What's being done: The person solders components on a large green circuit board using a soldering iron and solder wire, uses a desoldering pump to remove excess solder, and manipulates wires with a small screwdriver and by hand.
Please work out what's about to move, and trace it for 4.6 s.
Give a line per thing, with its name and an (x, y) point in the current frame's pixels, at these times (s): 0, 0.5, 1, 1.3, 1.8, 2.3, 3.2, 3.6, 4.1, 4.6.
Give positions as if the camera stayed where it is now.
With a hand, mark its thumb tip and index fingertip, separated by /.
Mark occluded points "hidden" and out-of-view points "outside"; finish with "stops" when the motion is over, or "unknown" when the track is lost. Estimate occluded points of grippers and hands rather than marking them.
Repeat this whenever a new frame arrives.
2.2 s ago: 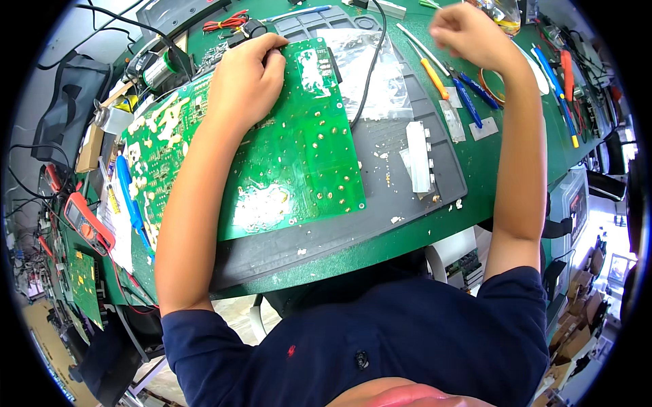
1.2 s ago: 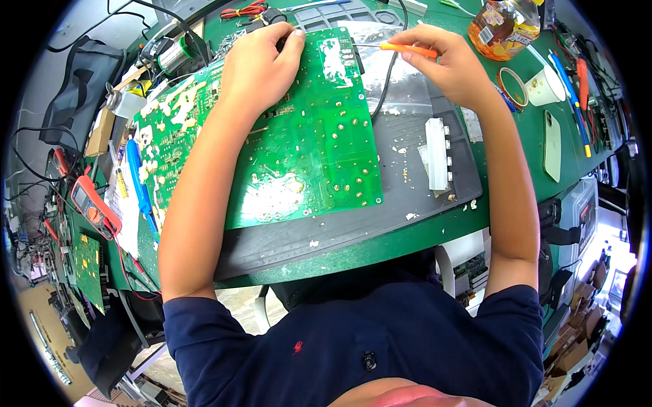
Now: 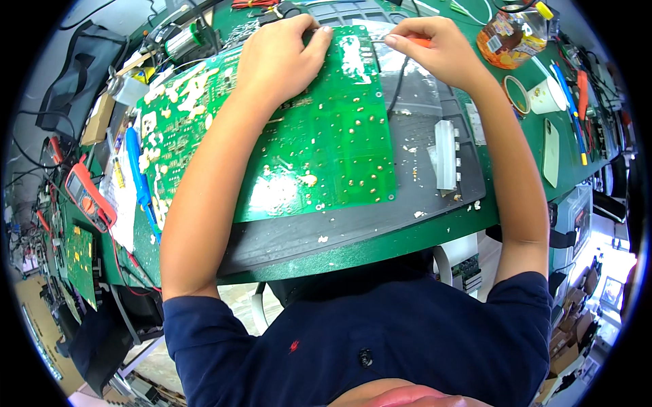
small orange screwdriver: (416, 42) (412, 41) (411, 33) (409, 30) (416, 41) (409, 51) (408, 43) (433, 68) (434, 70) (424, 62)
right hand: (390, 44)/(394, 41) (380, 45)/(404, 44) (381, 40)/(415, 39) (388, 35)/(414, 31) (390, 46)/(405, 47) (382, 55)/(395, 58) (387, 48)/(396, 42) (422, 62)/(426, 58) (429, 65)/(436, 65) (420, 67)/(420, 64)

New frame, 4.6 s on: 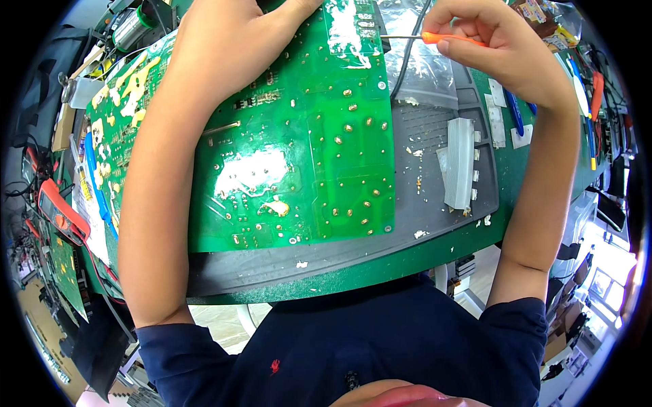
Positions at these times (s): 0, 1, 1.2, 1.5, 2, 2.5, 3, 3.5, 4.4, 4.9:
large green circuit board: (250, 122) (246, 125) (247, 125) (247, 124) (247, 125) (249, 125) (244, 129) stops
small orange screwdriver: (446, 39) (452, 33) (450, 35) (439, 40) (439, 33) (428, 37) (434, 38) (439, 34) (435, 29) (430, 30)
left hand: outside/(279, 3) outside/(277, 2) outside/(275, 1) outside outside (322, 1)/outside (336, 9)/outside (358, 90)/outside stops
right hand: (437, 44)/(435, 39) (432, 44)/(431, 32) (428, 46)/(429, 34) (420, 44)/(416, 43) (402, 39)/(405, 37) (384, 51)/(445, 59) (412, 70)/(407, 39) (401, 37)/(429, 46) (403, 33)/(434, 42) (404, 32)/(453, 45)

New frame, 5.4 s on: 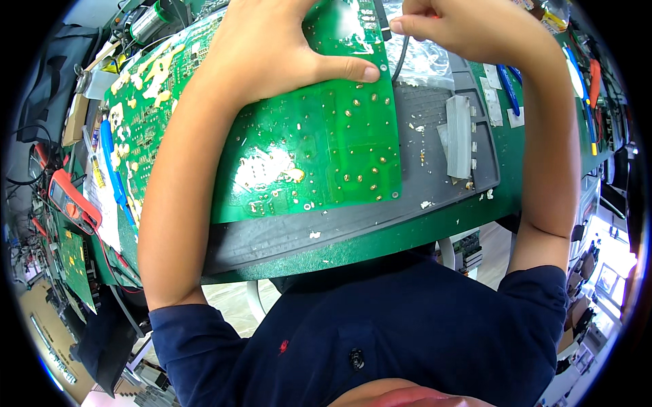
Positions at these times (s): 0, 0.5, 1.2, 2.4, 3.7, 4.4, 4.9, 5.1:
large green circuit board: (260, 108) (257, 108) (257, 109) (254, 106) (276, 92) (273, 100) stops
small orange screwdriver: (418, 22) (436, 26) (410, 9) (409, 12) (411, 4) (421, 13) (439, 25) (432, 28)
left hand: (365, 75)/outside (358, 76)/outside (362, 76)/outside (362, 72)/outside (390, 93)/outside (384, 94)/outside (379, 86)/outside (386, 88)/outside
right hand: (406, 26)/(452, 43) (408, 23)/(421, 36) (387, 9)/(402, 20) (382, 12)/(384, 22) (392, 10)/(436, 20) (405, 18)/(450, 35) (426, 28)/(461, 48) (417, 31)/(451, 50)

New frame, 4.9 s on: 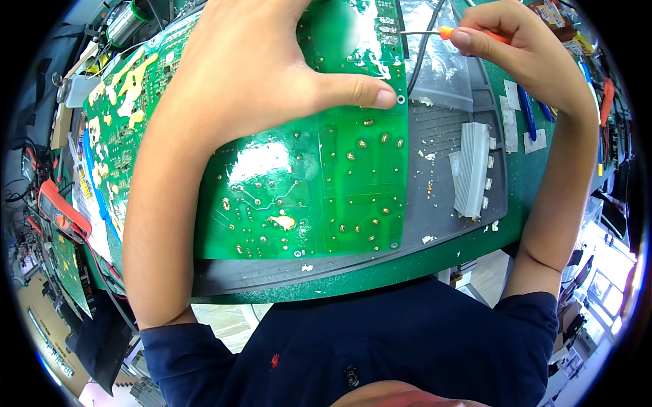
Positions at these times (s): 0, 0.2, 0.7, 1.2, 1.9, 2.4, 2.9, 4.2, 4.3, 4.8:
small orange screwdriver: (464, 35) (455, 36) (450, 38) (471, 37) (449, 39) (464, 37) (471, 40) (489, 52) (503, 40) (464, 50)
left hand: (389, 108)/outside (397, 112)/outside (376, 106)/outside (380, 107)/outside (395, 124)/outside (405, 134)/outside (403, 124)/outside (378, 112)/outside (376, 114)/outside (345, 23)/outside
right hand: (449, 37)/(486, 63) (437, 39)/(473, 63) (433, 42)/(455, 61) (452, 41)/(487, 64) (420, 38)/(443, 51) (437, 41)/(486, 67) (443, 45)/(496, 68) (472, 63)/(522, 87) (491, 48)/(535, 77) (445, 27)/(450, 24)

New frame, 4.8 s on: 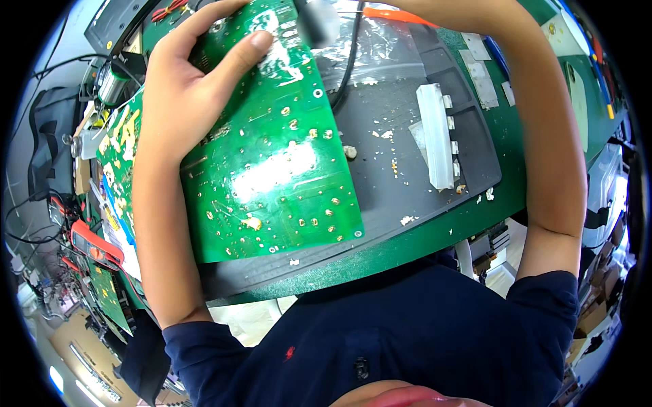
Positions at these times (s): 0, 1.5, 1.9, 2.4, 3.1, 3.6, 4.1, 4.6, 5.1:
large green circuit board: (229, 148) (214, 146) (213, 146) (213, 147) (213, 149) (213, 149) (217, 148) (216, 151) (209, 154)
black connector block: (314, 22) (326, 23) (340, 23) (338, 23) (331, 29) (340, 32) (338, 38) (334, 31) (330, 18)
left hand: (264, 40)/(251, 5) (99, 71)/(176, 9) (91, 75)/(169, 10) unknown
right hand: (356, 2)/outside (358, 8)/(328, 0) (396, 24)/(338, 1) (374, 12)/(346, 6) (358, 14)/(357, 25) (369, 7)/(360, 35) (337, 14)/(310, 16) (334, 24)/(297, 18) (342, 23)/(321, 12)

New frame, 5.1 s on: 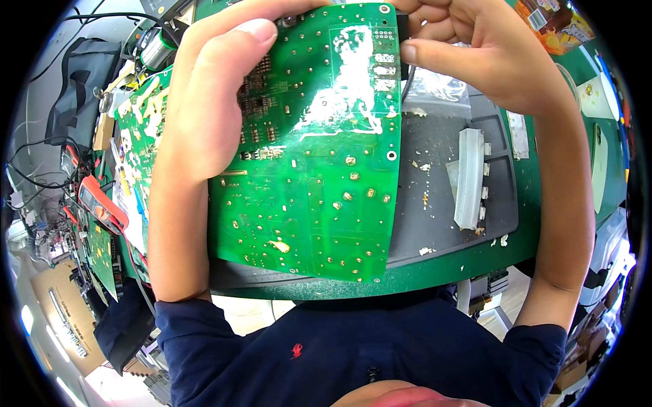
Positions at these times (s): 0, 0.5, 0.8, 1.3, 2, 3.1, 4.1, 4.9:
large green circuit board: (255, 148) (257, 147) (257, 145) (259, 142) (262, 144) (273, 150) (267, 149) (225, 157)
black connector block: (404, 46) (413, 64) (407, 63) (392, 64) (392, 67) (411, 60) (421, 60) hidden
solder wire: hidden hidden hidden hidden hidden hidden (297, 15) outside
left hand: (252, 17)/outside (279, 33)/(311, 10) (266, 20)/(312, 11) (285, 23)/(321, 20) (287, 31)/(322, 22) (314, 31)/(325, 24) (269, 13)/(270, 14) outside/(238, 13)
right hand: (411, 52)/(391, 35) (415, 52)/(385, 25) (406, 55)/(385, 30) (398, 51)/(385, 39) (388, 56)/(386, 47) (408, 24)/(409, 29) outside outside

